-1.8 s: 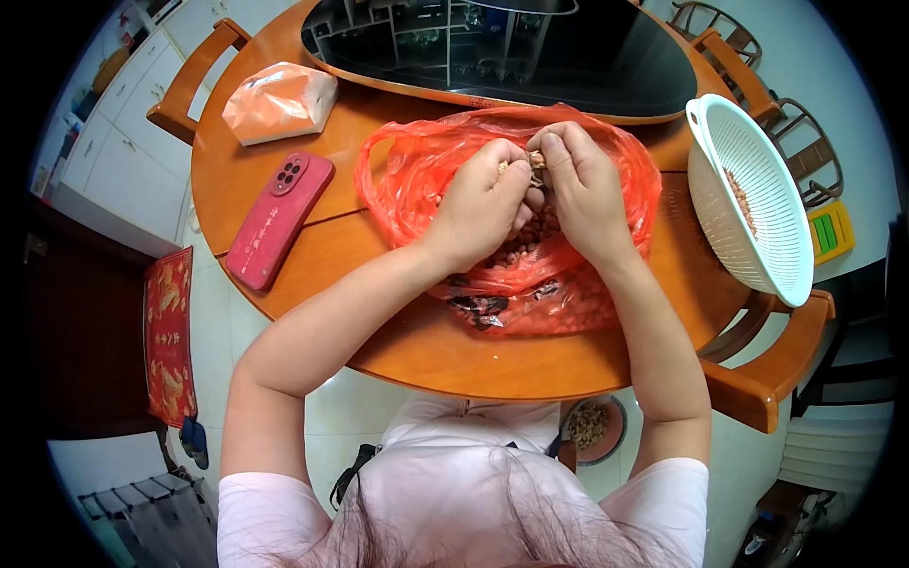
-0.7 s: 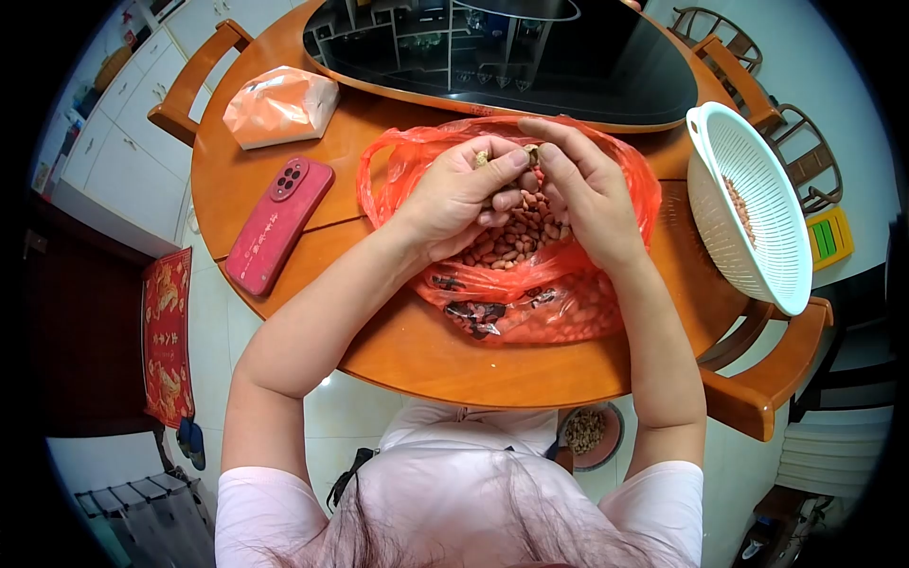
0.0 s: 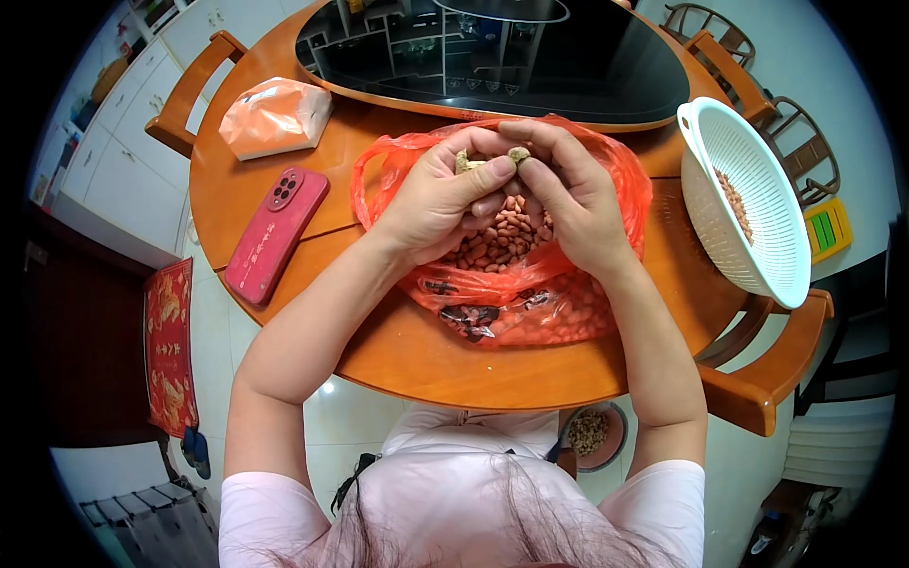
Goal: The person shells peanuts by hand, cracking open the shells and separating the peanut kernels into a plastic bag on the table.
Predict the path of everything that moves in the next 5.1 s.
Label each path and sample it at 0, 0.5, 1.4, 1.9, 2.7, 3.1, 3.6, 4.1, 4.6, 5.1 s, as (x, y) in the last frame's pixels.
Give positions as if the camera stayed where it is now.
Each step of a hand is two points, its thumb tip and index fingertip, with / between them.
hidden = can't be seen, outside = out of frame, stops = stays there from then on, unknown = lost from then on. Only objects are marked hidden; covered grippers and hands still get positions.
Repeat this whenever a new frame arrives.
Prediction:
peanut pod: (518, 155) (507, 140) (502, 132) (510, 140) (500, 132) (497, 130) (507, 150) (516, 169) (523, 166) (511, 153)
left hand: (503, 159)/(513, 153) (494, 147)/(507, 127) (489, 139)/(504, 127) (498, 148)/(507, 131) (487, 139)/(499, 127) (480, 133)/(497, 129) (500, 154)/(508, 168) (504, 157)/(513, 175) (507, 152)/(530, 175) (499, 148)/(510, 168)
right hand: (524, 164)/(509, 133) (531, 156)/(517, 140) (522, 165)/(515, 143) (522, 166)/(520, 148) (521, 165)/(513, 142) (521, 163)/(509, 143) (514, 164)/(515, 148) (533, 157)/(521, 160) (553, 141)/(531, 158) (554, 152)/(532, 146)

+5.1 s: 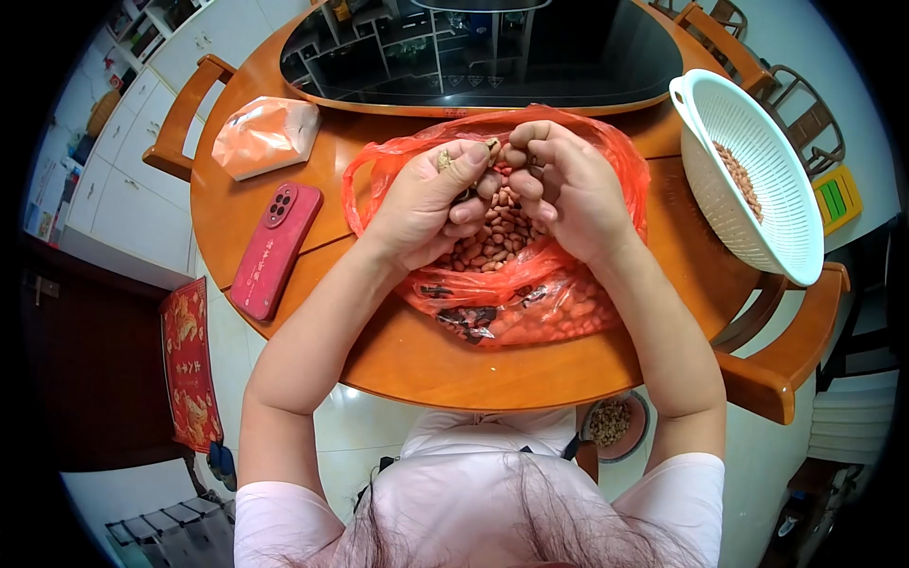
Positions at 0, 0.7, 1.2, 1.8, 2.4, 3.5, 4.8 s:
red plastic bag of peanuts: (498, 241) (498, 241) (498, 241) (498, 241) (498, 241) (498, 241) (516, 232)
handful of empty peanut shells: (445, 160) (456, 186) (539, 254) (650, 397) hidden hidden hidden
left hand: (478, 144)/(492, 163) (460, 131)/(486, 153) (537, 165)/(593, 212) (663, 333)/(675, 368) (683, 438)/(677, 442) (698, 418)/(708, 415) (460, 259)/(459, 251)
right hand: (538, 142)/(514, 138) (559, 111)/(519, 130) (677, 75)/(597, 80) (779, 362)/(700, 324) (687, 427)/(668, 400) (669, 433)/(650, 422) (604, 236)/(612, 231)

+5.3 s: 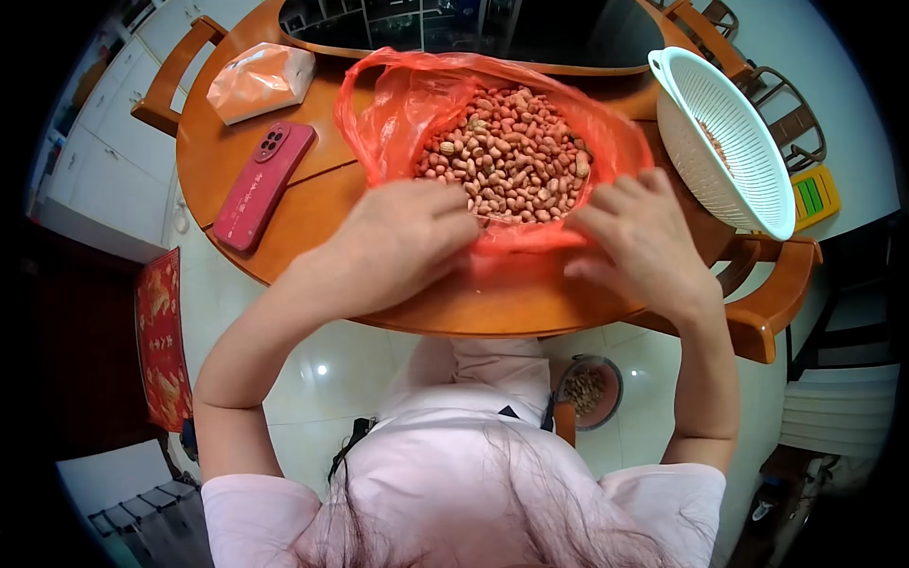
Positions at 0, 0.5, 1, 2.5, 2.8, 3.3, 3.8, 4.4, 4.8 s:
peanut pod: hidden hidden hidden (492, 92) (490, 93) (490, 88) (487, 84) (489, 92) (451, 100)
left hand: (458, 262)/(456, 238) (455, 161)/(455, 106) (420, 186)/(434, 103) (477, 81)/(488, 91) (478, 81)/(487, 90) (471, 68)/(494, 88) (475, 75)/(498, 85) (479, 115)/(491, 72) (465, 62)/(493, 83)
right hand: (583, 261)/(586, 221) (517, 122)/(523, 117) (505, 200)/(477, 160) (488, 105)/(495, 92) (493, 101)/(482, 81) (492, 97)/(486, 85) (497, 88)/(486, 88) (514, 90)/(493, 74) (536, 78)/(527, 69)

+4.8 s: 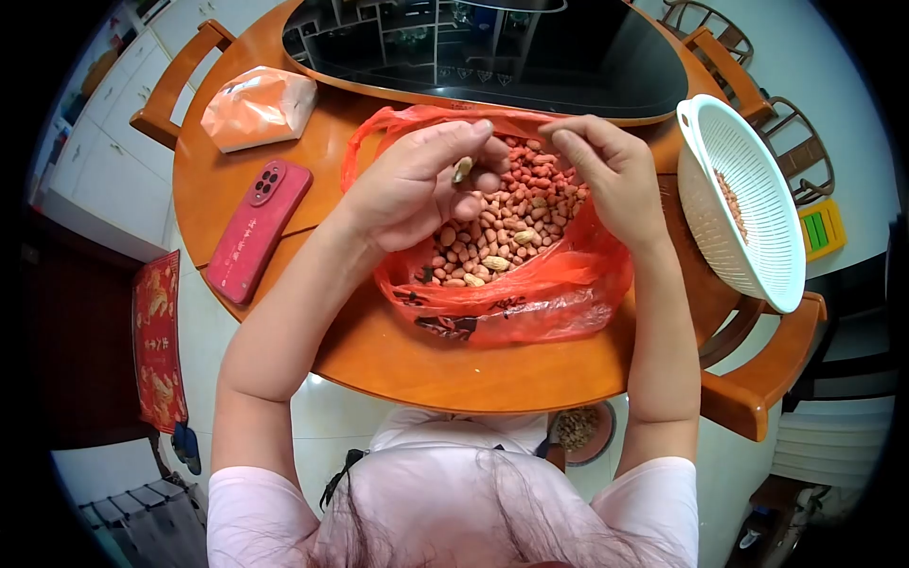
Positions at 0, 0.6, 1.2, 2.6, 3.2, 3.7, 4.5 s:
left hand: (481, 124)/(512, 149) (435, 150)/(463, 127) (465, 161)/(494, 152) (490, 124)/(498, 156) (494, 137)/(502, 147) (495, 167)/(497, 164) (494, 153)/(501, 157)
right hand: (560, 142)/(550, 129) (536, 159)/(533, 134) (545, 195)/(527, 165) (513, 165)/(514, 146) (499, 174)/(501, 143) (522, 179)/(515, 163) (516, 157)/(511, 138)

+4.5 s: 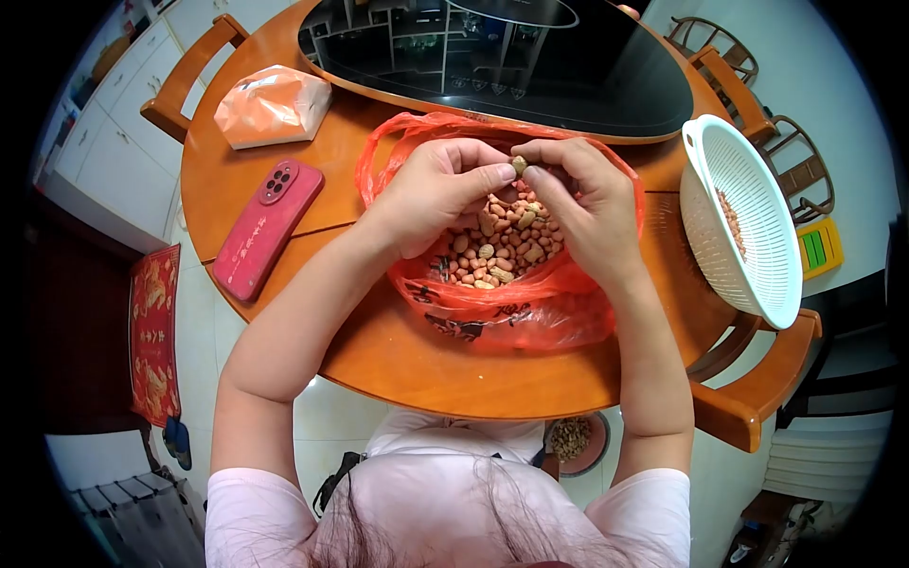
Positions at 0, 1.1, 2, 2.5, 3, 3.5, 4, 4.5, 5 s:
peanut pod: (518, 165) hidden (504, 195) (518, 162) (520, 159) (524, 156) (519, 161) hidden hidden
small bunch of empty peanut shells: hidden hidden hidden hidden hidden hidden hidden (463, 168) (475, 198)
left hand: (508, 167)/(514, 171) (501, 179)/(495, 188) (506, 173)/(494, 183) (502, 154)/(512, 163) (510, 149)/(512, 161) (511, 150)/(513, 159) (508, 146)/(510, 157) (472, 112)/(481, 145) (512, 162)/(523, 157)
right hand: (530, 172)/(526, 154) (517, 193)/(515, 172) (513, 196)/(513, 174) (532, 168)/(518, 150) (538, 160)/(517, 148) (539, 155)/(516, 146) (539, 163)/(532, 144) (545, 225)/(536, 201) (541, 170)/(545, 152)

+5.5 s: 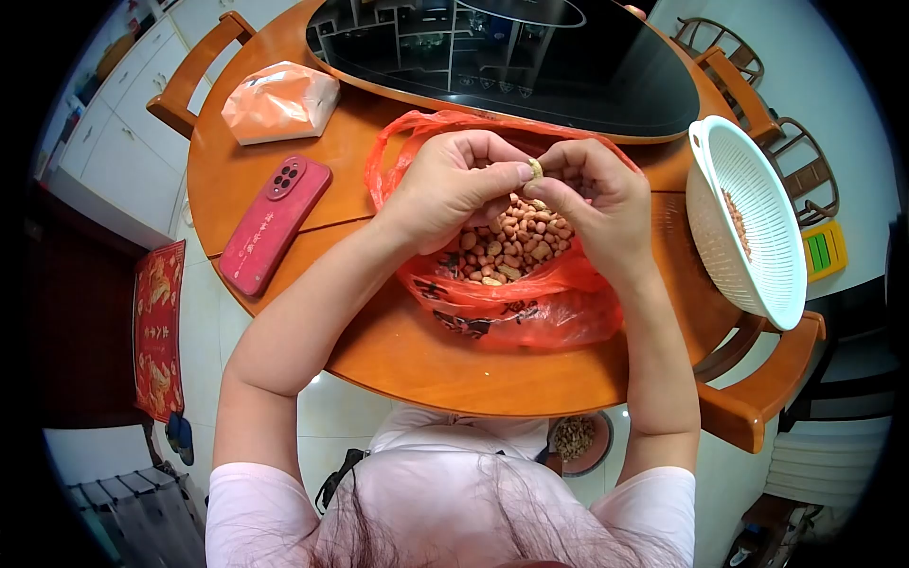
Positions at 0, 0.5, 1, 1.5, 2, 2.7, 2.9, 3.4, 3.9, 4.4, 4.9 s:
peanut pod: hidden hidden hidden hidden hidden hidden hidden (538, 156) (530, 165) (524, 171) (526, 162)
left hand: (527, 168)/(529, 168) (517, 182)/(510, 178) (517, 161)/(515, 162) (508, 172)/(522, 157) (515, 155)/(523, 158) (490, 120)/(501, 145) (496, 132)/(504, 143) (525, 164)/(530, 152) (524, 167)/(521, 162) (520, 174)/(512, 169) (523, 163)/(519, 158)
right hand: (532, 182)/(541, 164) (521, 202)/(531, 178) (551, 171)/(537, 152) (555, 173)/(551, 156) (549, 172)/(546, 152) (549, 210)/(549, 196) (547, 213)/(547, 199) (547, 163)/(561, 143) (539, 175)/(537, 161) (534, 183)/(530, 166) (538, 174)/(532, 157)

